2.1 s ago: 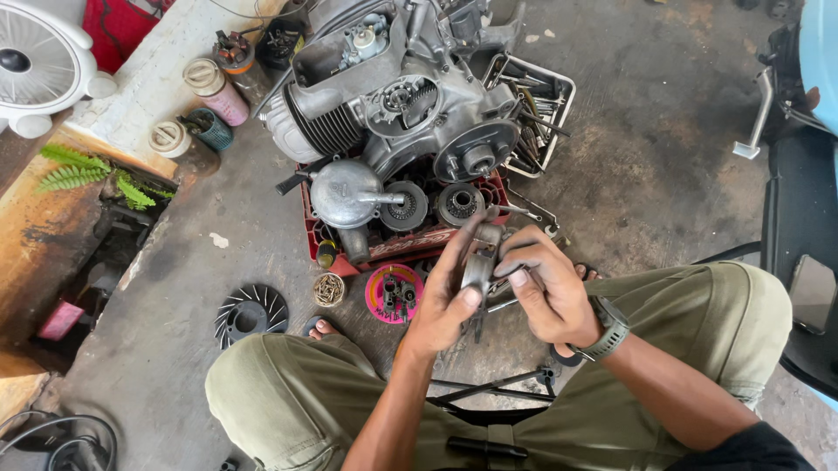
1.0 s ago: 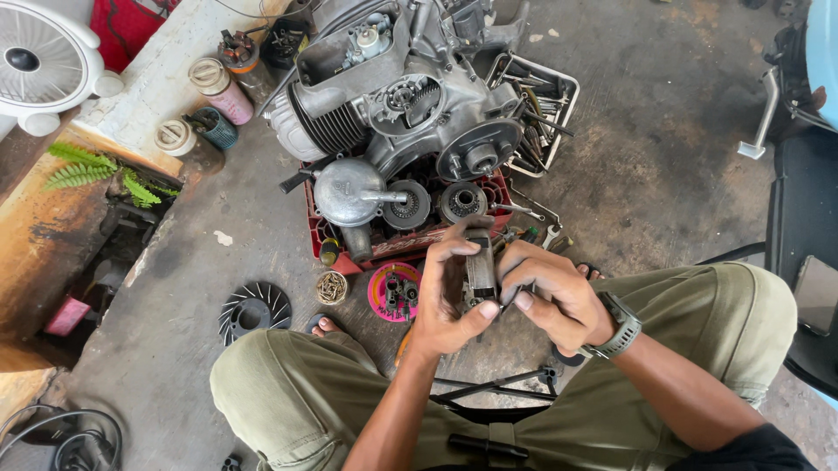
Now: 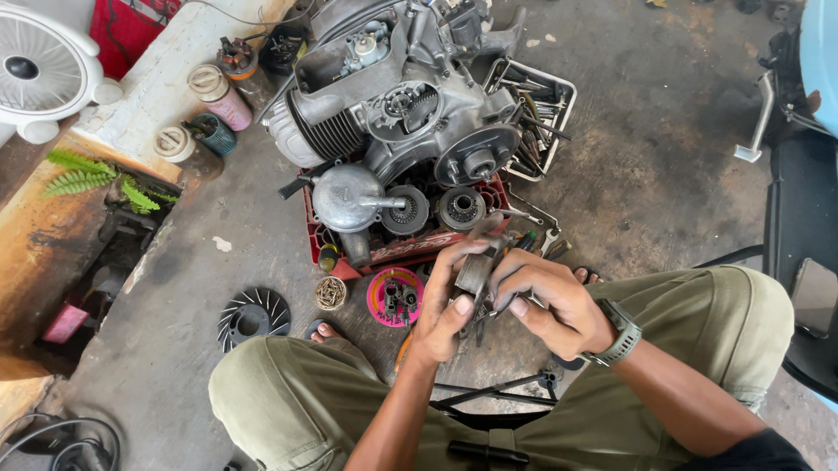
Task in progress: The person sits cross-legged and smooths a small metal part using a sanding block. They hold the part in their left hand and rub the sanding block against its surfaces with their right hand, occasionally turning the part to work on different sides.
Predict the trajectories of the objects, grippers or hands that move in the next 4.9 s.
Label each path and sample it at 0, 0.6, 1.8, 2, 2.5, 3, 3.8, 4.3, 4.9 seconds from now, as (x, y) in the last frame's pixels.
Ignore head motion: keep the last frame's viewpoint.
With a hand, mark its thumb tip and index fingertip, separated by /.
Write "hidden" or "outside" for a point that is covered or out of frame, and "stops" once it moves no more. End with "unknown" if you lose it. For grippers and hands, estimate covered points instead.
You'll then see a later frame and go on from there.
reddish-brown sandpaper piece: (515, 290) (515, 251) (502, 252) (523, 253) (516, 267) (500, 281) (511, 268) (505, 270) (497, 259)
left hand: (469, 303)/(484, 237) (438, 292)/(481, 227) (429, 300)/(479, 235) (430, 316)/(475, 233) (475, 283)/(481, 213) (474, 281)/(477, 237) (494, 304)/(476, 239) (437, 272)/(470, 239) (412, 276)/(477, 235)
right hand: (516, 299)/(489, 302) (498, 299)/(473, 299) (496, 315)/(470, 307) (541, 259)/(518, 255) (519, 259)/(498, 261) (503, 280)/(484, 282) (526, 277)/(507, 268) (522, 275)/(500, 269) (484, 339)/(462, 324)

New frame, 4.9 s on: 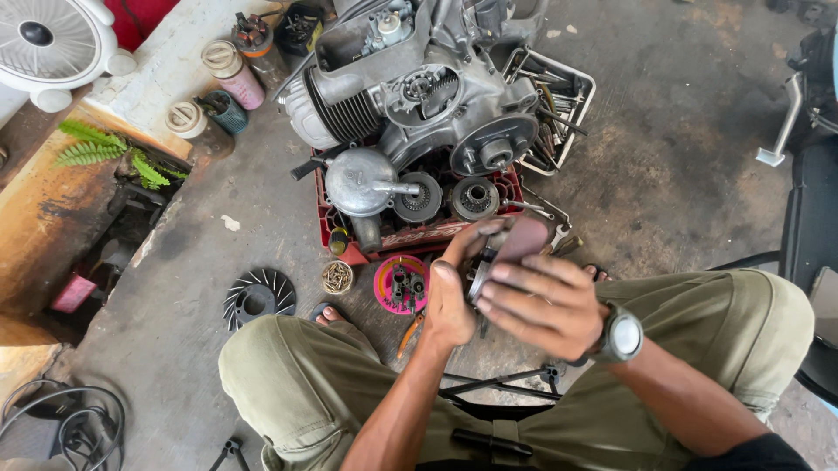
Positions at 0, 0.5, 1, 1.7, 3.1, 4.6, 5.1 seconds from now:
reddish-brown sandpaper piece: (519, 249) (514, 246) (519, 246) (545, 243) (531, 269) (530, 260) (530, 243)
left hand: (432, 262)/(498, 224) (426, 268)/(497, 216) (429, 272)/(499, 215) (418, 270)/(495, 221) (435, 291)/(491, 221) (478, 314)/(491, 228) (479, 319)/(491, 219)
right hand: (502, 329)/(480, 313) (513, 333)/(485, 314) (551, 356)/(493, 305) (562, 247)/(547, 243) (521, 312)/(493, 299) (553, 333)/(516, 274) (556, 333)/(517, 281)

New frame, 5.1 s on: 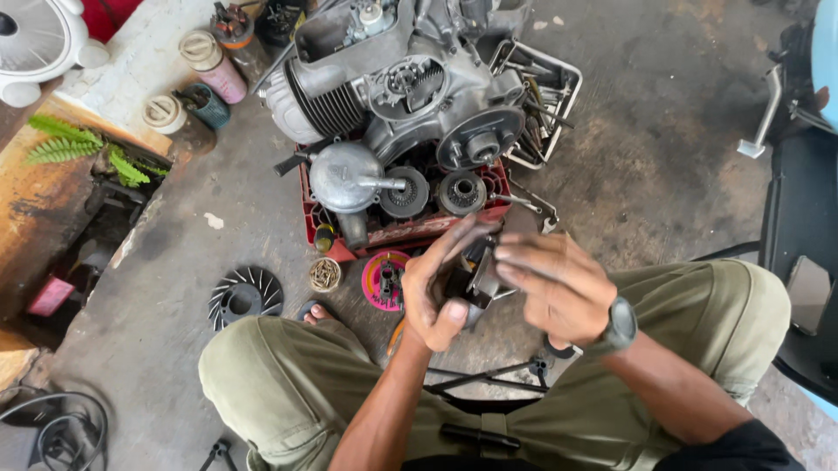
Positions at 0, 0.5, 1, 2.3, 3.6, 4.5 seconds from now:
left hand: (464, 316)/(476, 214) (467, 322)/(475, 215) (466, 320)/(476, 218) (467, 320)/(477, 218) (462, 318)/(471, 214) (442, 323)/(465, 220)
right hand: (542, 329)/(503, 276) (523, 279)/(509, 273) (531, 295)/(508, 271) (526, 287)/(501, 284) (516, 281)/(502, 282) (533, 252)/(525, 255)

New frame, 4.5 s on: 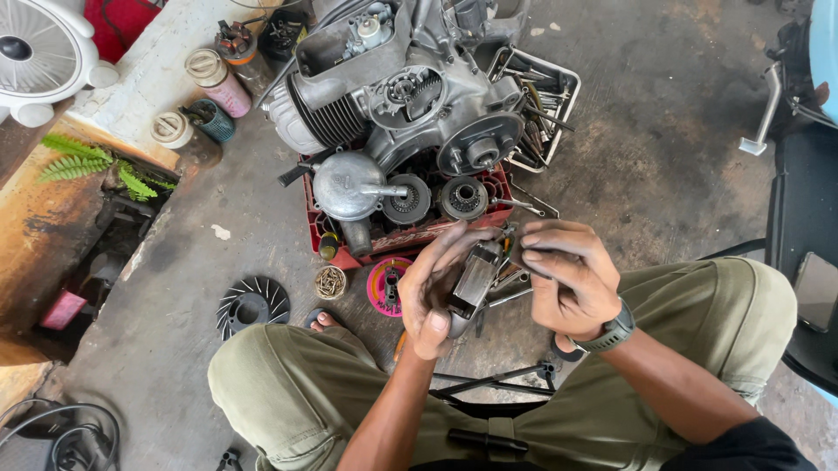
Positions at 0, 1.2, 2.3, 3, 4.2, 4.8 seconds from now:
round metal stator plate: (474, 281) (491, 285) (486, 277) (472, 271) (481, 279) (483, 276)
reddish-brown sandpaper piece: (520, 253) (507, 252) (534, 239) (530, 256) (525, 279) (538, 231)
left hand: (442, 326)/(462, 224) (465, 265)/(504, 219) (465, 301)/(488, 227) (442, 293)/(470, 218) (470, 312)/(487, 229) (462, 301)/(486, 227)
right hand: (529, 253)/(522, 257) (511, 258)/(490, 258) (513, 285)/(505, 285) (516, 323)/(501, 309) (518, 301)/(499, 293) (549, 346)/(505, 291)

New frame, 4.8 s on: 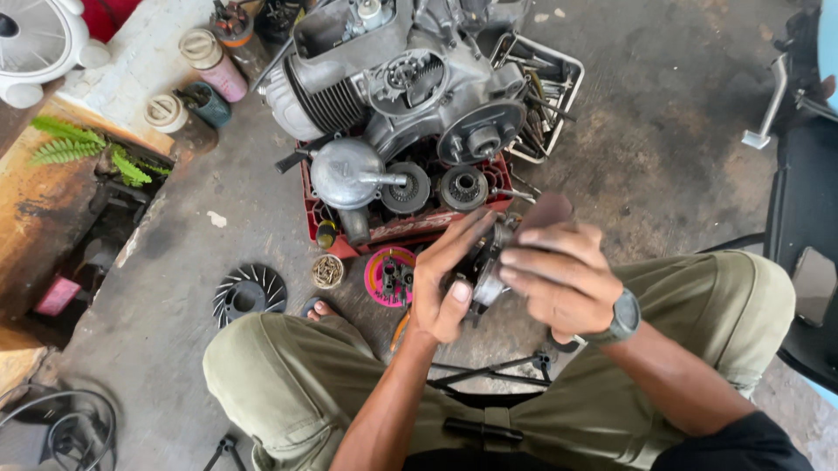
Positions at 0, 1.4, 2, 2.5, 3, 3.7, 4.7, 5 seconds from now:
reddish-brown sandpaper piece: (542, 222) (524, 244) (538, 227) (537, 233) (547, 241) (549, 237) (551, 236) (522, 271)
left hand: (464, 293)/(489, 218) (467, 292)/(496, 222) (465, 296)/(495, 222) (467, 298)/(495, 225) (468, 302)/(493, 225) (465, 293)/(487, 222) (456, 304)/(482, 221) (454, 300)/(462, 202)
right hand: (551, 339)/(507, 283) (507, 312)/(494, 310) (541, 324)/(507, 291) (521, 282)/(506, 283) (517, 296)/(503, 292) (515, 303)/(503, 286) (562, 241)/(547, 235) (507, 291)/(490, 279)

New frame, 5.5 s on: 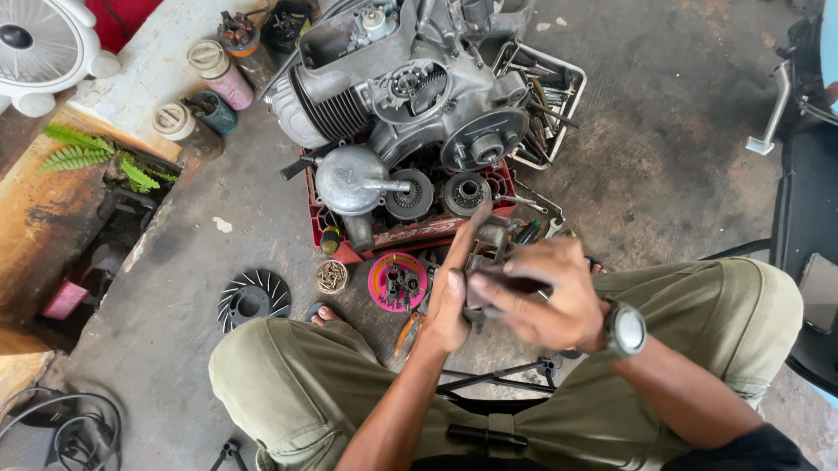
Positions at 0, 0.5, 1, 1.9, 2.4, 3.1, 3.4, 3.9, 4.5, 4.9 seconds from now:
round metal stator plate: (484, 262) (472, 268) (479, 277) (474, 271) (475, 272) (478, 269) (472, 269) (474, 269) (470, 250) (490, 258)
reddish-brown sandpaper piece: (504, 284) (506, 271) (515, 260) (505, 266) (495, 284) (501, 282) (496, 289) (537, 220) (507, 240) (528, 251)
left hand: (451, 271)/(484, 205) (439, 263)/(486, 206) (448, 269)/(495, 215) (437, 267)/(484, 208) (439, 273)/(494, 241) (454, 266)/(498, 210) (431, 266)/(483, 212) (439, 269)/(470, 203) (470, 283)/(431, 197) (492, 283)/(476, 212)
right hand: (496, 297)/(480, 280) (488, 288)/(477, 271) (506, 280)/(490, 260) (486, 302)/(470, 282) (488, 282)/(472, 271) (490, 297)/(479, 281) (484, 294)/(473, 284) (555, 223)/(526, 182) (470, 306)/(469, 204) (488, 322)/(498, 235)

